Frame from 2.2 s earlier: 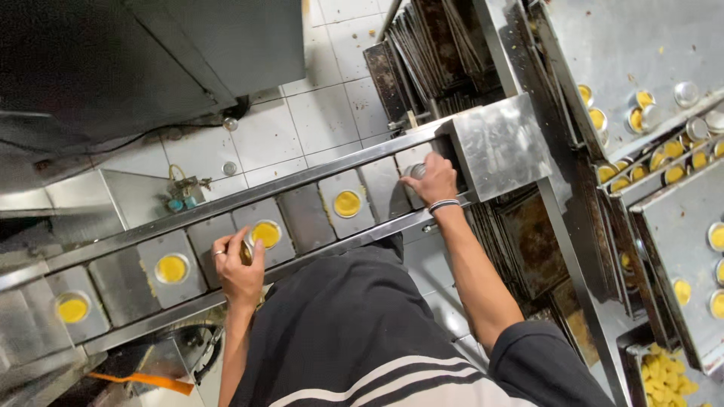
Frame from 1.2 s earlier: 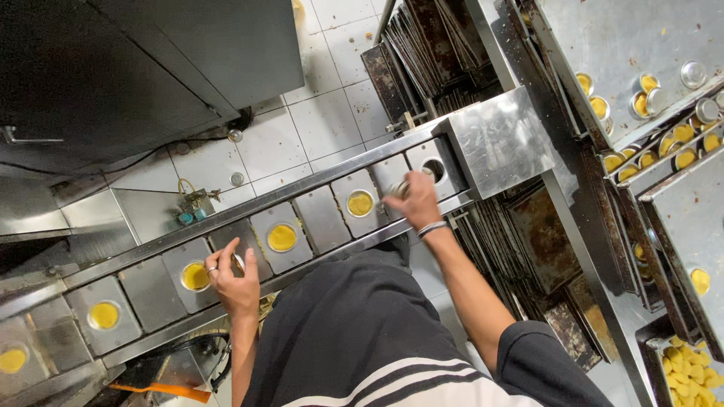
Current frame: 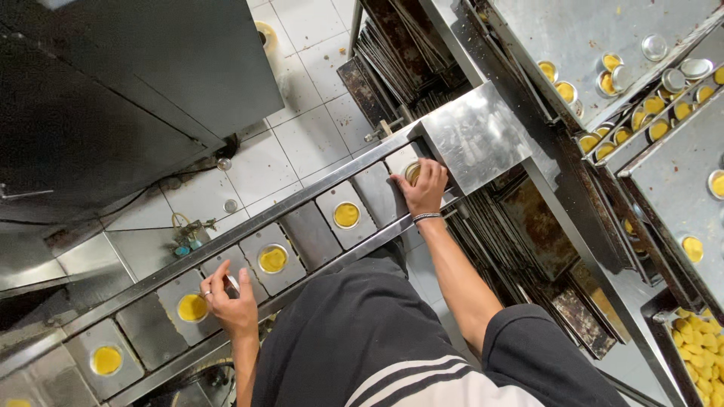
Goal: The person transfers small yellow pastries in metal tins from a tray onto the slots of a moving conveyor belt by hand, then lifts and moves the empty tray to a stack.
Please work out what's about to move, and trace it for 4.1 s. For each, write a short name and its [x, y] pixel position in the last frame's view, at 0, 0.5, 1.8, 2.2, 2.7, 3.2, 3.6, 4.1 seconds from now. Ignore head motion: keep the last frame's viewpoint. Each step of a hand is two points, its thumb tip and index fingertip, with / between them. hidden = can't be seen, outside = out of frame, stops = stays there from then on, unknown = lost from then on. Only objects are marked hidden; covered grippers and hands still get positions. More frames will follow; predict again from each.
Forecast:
stack of metal tins with yellow pastry: [414, 174] [394, 193] [379, 187] [362, 211] [395, 192] [368, 202] [404, 166] [397, 185]
small stack of metal tins with yellow pastry: [231, 286] [231, 286] [228, 290] [227, 292] [242, 282] [275, 273] [263, 280] [330, 241]
left hand: [242, 270]/[228, 262] [239, 275]/[227, 265] [237, 278]/[226, 269] [239, 277]/[226, 269] [253, 268]/[241, 260] [291, 264]/[277, 244] [283, 272]/[264, 253] [353, 239]/[337, 221]
right hand: [391, 176]/[418, 160] [374, 196]/[396, 178] [356, 187]/[380, 187] [340, 219]/[359, 199] [373, 191]/[390, 179] [353, 210]/[365, 191] [381, 174]/[403, 150] [396, 209]/[401, 188]

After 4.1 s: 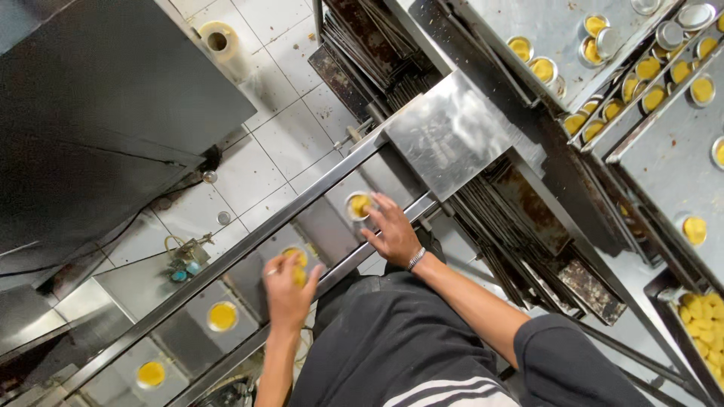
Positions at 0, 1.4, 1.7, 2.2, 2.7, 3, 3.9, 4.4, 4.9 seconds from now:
small stack of metal tins with yellow pastry: [519, 49] [519, 49] [519, 49] [519, 49] [519, 49] [519, 49] [517, 46] [531, 71] [545, 52]
stack of metal tins with yellow pastry: outside outside outside [614, 2] [602, 9] [602, 13] [593, 20] [577, 30] [580, 54]
round metal tin with yellow pastry: [608, 43] [605, 26] [617, 13] [617, 13] [617, 13] [617, 13] [617, 13] hidden hidden
left hand: [321, 269]/[303, 253] [400, 192]/[368, 199] [435, 140]/[409, 138] [538, 58]/[552, 29] [549, 92]/[552, 85] [564, 84]/[568, 73] [520, 66]/[527, 40] [538, 91]/[545, 54] [544, 60]/[557, 46]
right hand: [362, 232]/[365, 208] [592, 40]/[599, 28] outside [623, 29]/[630, 9] [625, 12]/outside outside [599, 21]/outside [587, 37]/outside [577, 63]/[578, 28]

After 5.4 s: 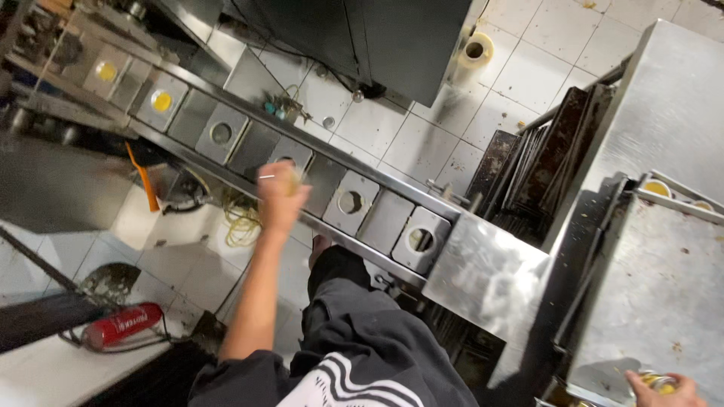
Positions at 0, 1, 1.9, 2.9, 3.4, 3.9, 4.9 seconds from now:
small stack of metal tins with yellow pastry: [288, 181] [160, 103] [169, 119] [212, 140] [227, 135] hidden hidden
stack of metal tins with yellow pastry: [658, 384] [313, 188] [248, 149] [298, 192] [294, 173] [308, 182] [348, 199]
left hand: [308, 189]/[297, 169] [179, 120]/[164, 97] [195, 136]/[181, 109] [230, 161]/[226, 132] [239, 153]/[241, 126] [245, 162]/[248, 140] [272, 176]/[279, 155]
right hand: [628, 368]/[666, 376] [299, 193]/[332, 180] [255, 171]/[253, 144] [284, 199]/[312, 186] [286, 186]/[306, 167] [290, 182]/[323, 174] [336, 205]/[366, 197]

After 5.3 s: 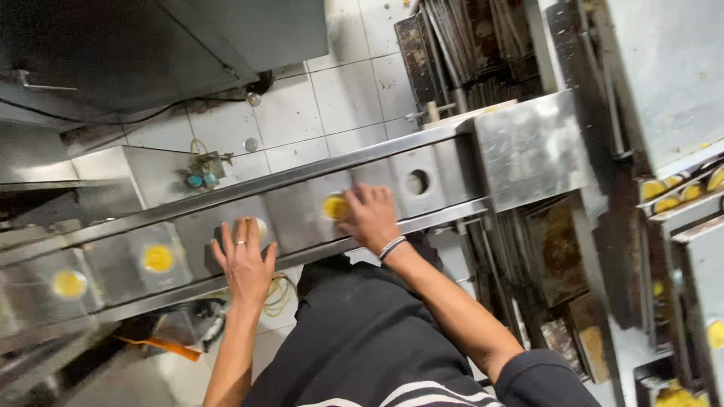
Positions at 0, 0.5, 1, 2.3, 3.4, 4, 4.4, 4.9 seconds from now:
large rectangular metal baking tray: [673, 79] [673, 79] outside outside outside outside outside outside
left hand: [276, 244]/[257, 217] [350, 215]/[314, 205] [398, 191]/[365, 181] outside outside outside outside outside
right hand: [342, 226]/[345, 189] [622, 150]/[649, 134] outside outside outside outside outside outside

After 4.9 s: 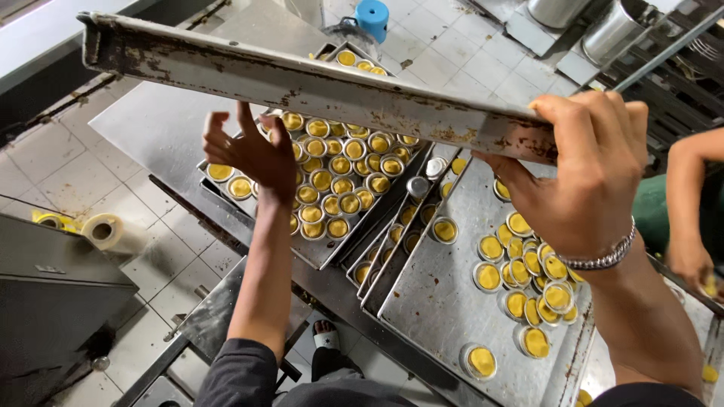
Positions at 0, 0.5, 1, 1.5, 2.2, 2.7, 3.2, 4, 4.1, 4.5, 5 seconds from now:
large rectangular metal baking tray: [328, 90] [321, 72] [334, 91] [278, 106] [16, 285] outside hidden outside outside outside outside
left hand: [261, 117]/[247, 105] [400, 153]/[415, 127] [395, 152]/[398, 141] [359, 124]/[356, 121] outside/[222, 399] unknown
right hand: [472, 157]/[536, 107] [467, 151]/[530, 104] [477, 166]/[543, 127] [438, 172]/[493, 122] [231, 340]/[248, 288] outside unknown

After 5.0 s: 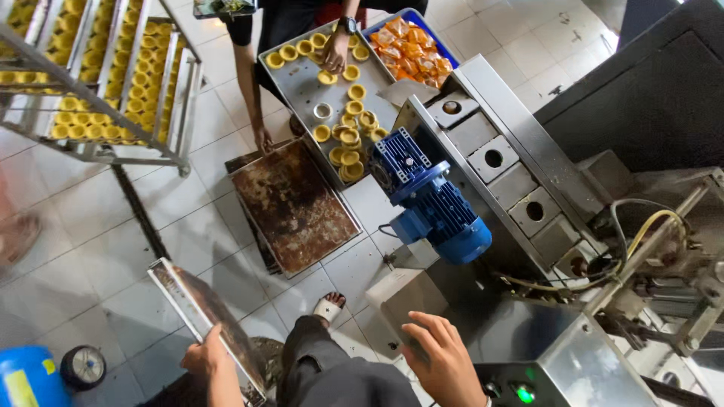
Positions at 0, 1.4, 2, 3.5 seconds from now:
large rectangular metal baking tray: [209, 328] [196, 305] [204, 304] [250, 203]
left hand: [218, 322]/[207, 345] [194, 307]/[188, 318] [192, 308]/[185, 319] [255, 221]/[254, 227]
right hand: [403, 347]/[406, 331] [364, 360]/[371, 343] [360, 361]/[368, 343] [365, 368]/[374, 353]

